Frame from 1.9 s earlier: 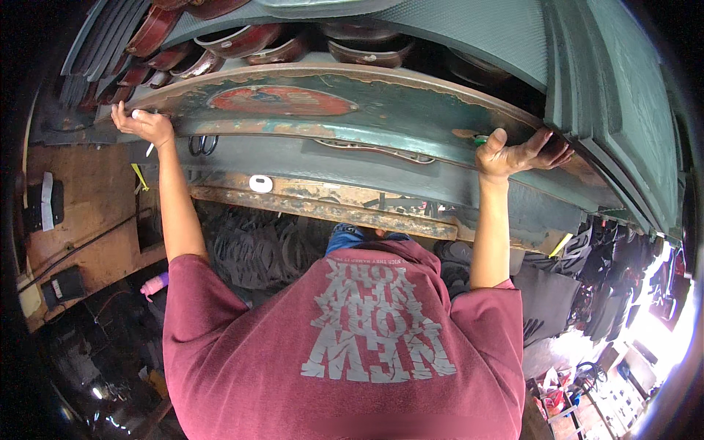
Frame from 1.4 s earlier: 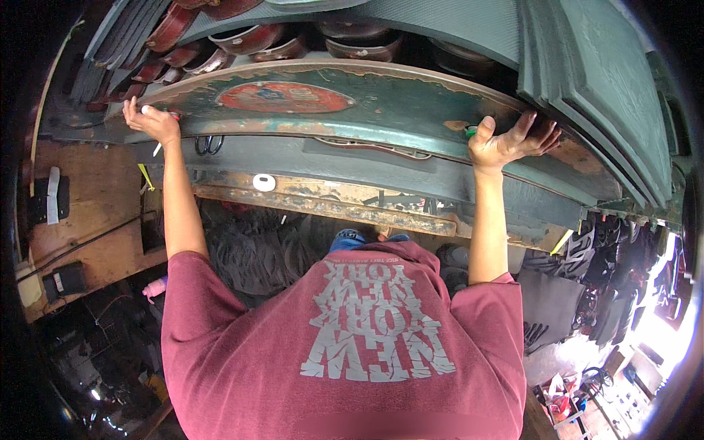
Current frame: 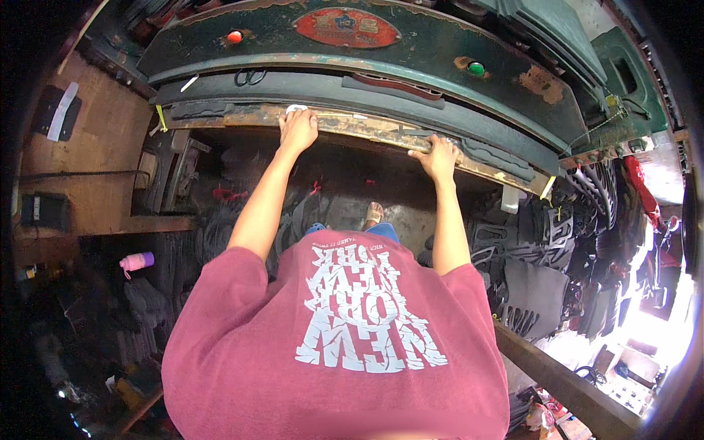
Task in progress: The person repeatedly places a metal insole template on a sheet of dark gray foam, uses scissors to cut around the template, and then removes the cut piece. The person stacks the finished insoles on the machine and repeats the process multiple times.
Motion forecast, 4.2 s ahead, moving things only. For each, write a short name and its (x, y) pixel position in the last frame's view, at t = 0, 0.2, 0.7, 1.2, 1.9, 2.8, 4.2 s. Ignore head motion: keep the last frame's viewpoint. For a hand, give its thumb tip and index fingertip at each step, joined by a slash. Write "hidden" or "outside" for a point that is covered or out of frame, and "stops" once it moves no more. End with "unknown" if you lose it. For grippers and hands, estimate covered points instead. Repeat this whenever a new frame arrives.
red metal insole cutting die: (396, 86) (396, 86) (396, 86) (393, 104) (378, 110) stops
dark gray foam sheet with cutouts: (391, 93) (391, 93) (391, 93) (405, 91) (406, 119) stops
gray sliding press table: (363, 112) (359, 105) (362, 113) (340, 125) stops
left hand: (314, 118)/(310, 116) (316, 115)/(310, 112) (315, 124)/(314, 124) (342, 95)/(330, 83) (261, 3)/outside (214, 16)/(210, 7) (233, 12)/(229, 4)
right hand: (409, 154)/(428, 139) (411, 151)/(430, 137) (432, 161)/(436, 153) (424, 148)/(435, 147) (480, 51)/(497, 42) unknown

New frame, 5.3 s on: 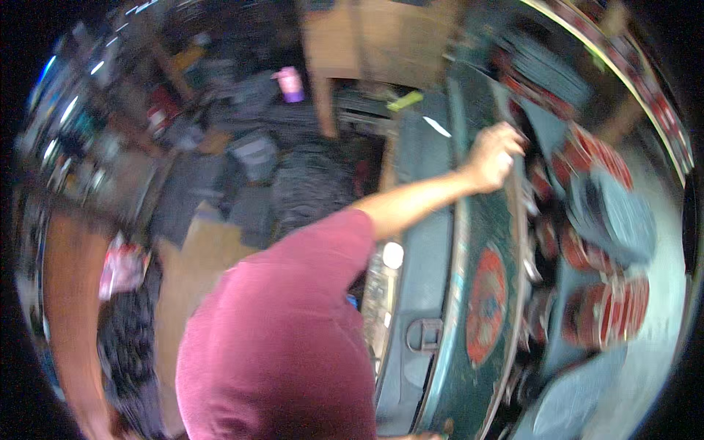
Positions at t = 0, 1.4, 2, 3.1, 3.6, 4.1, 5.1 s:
red metal insole cutting die: (427, 334) (427, 334) (427, 334) (427, 334) (427, 334) (427, 334) (447, 378)
dark gray foam sheet with cutouts: (416, 365) (416, 365) (416, 365) (416, 365) (416, 365) (416, 365) (422, 318)
gray sliding press table: (409, 286) (416, 320) (420, 319) (449, 313) (435, 305) (438, 311) (461, 316)
left hand: (515, 161)/(519, 153) (407, 277)/(417, 272) (408, 280)/(416, 279) (430, 298)/(432, 294) (416, 276)/(424, 270) (400, 281)/(402, 277) (416, 273)/(414, 272)
right hand: (470, 418)/outside (383, 361)/(404, 370) (386, 353)/(406, 364) (409, 363)/(430, 375) (393, 349)/(414, 361) (384, 347)/(411, 349) (449, 432)/(454, 396)

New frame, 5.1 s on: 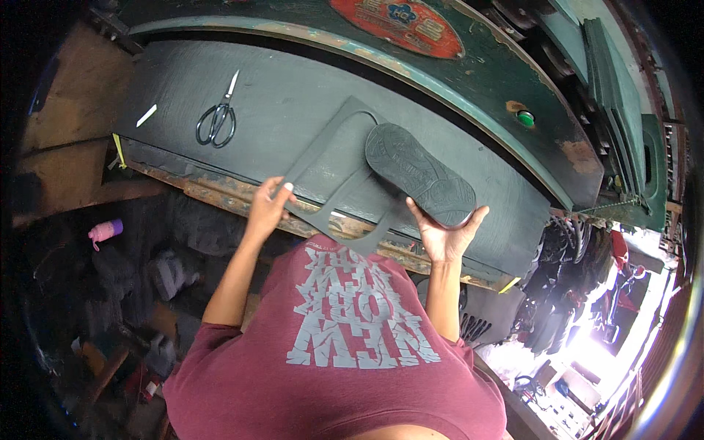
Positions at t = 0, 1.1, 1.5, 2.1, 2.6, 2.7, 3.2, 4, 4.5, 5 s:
red metal insole cutting die: (424, 180) (386, 201) (405, 206) (475, 227) stops
dark gray foam sheet with cutouts: (347, 176) (388, 199) stops
dark gray foam insole: (418, 174) (383, 194) (331, 189) (350, 159) (350, 159) (350, 159) (357, 169) (370, 188) (349, 205) (370, 197)
dark gray foam insole: (558, 127) (558, 127) (558, 127) (558, 127) outside (565, 21) (353, 152) (370, 184) (355, 199) (374, 193)
left hand: (290, 184)/(290, 180) (376, 239)/(385, 204) (288, 201)/(294, 172) (330, 132)/(336, 97) (566, 32)/outside (509, 56)/outside (345, 197)/(331, 166) (314, 211)/(344, 188) (301, 192)/(351, 204) (319, 183)/(357, 197)
right hand: (489, 210)/(450, 179) (390, 223)/(382, 201) (395, 250)/(395, 224) (446, 237)/(466, 228) (444, 223)/(467, 215) (426, 224)/(440, 212) (359, 219)/(353, 195) (430, 149)/(439, 127) (406, 141)/(405, 138) (444, 156)/(448, 145)

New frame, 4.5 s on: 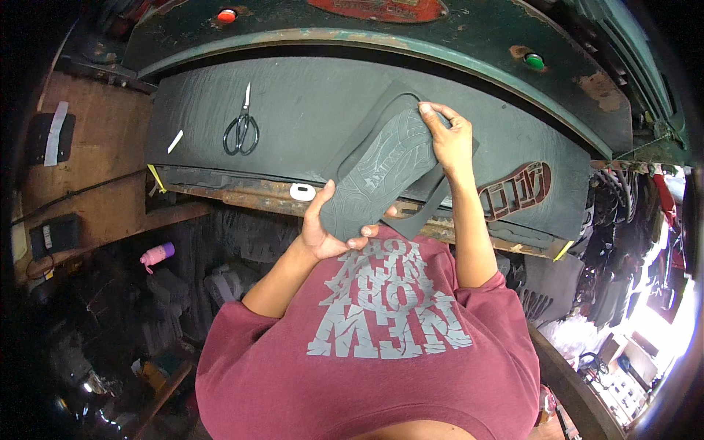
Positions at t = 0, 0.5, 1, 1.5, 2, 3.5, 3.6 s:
red metal insole cutting die: (513, 191) (513, 191) (513, 191) (513, 191) (513, 191) (458, 144) (442, 135)
dark gray foam sheet with cutouts: (405, 170) (405, 170) (410, 155) (422, 175) (587, 314) hidden hidden
dark gray foam insole: (376, 181) (394, 169) hidden hidden hidden hidden hidden
dark gray foam insole: (380, 174) (395, 163) hidden hidden hidden hidden hidden
left hand: (327, 177)/(379, 181) (338, 162)/(383, 172) unknown
right hand: (420, 109)/(420, 108) (460, 115)/(463, 105) (378, 222)/(396, 195) (396, 234)/(401, 214) (547, 358)/(545, 349) unknown

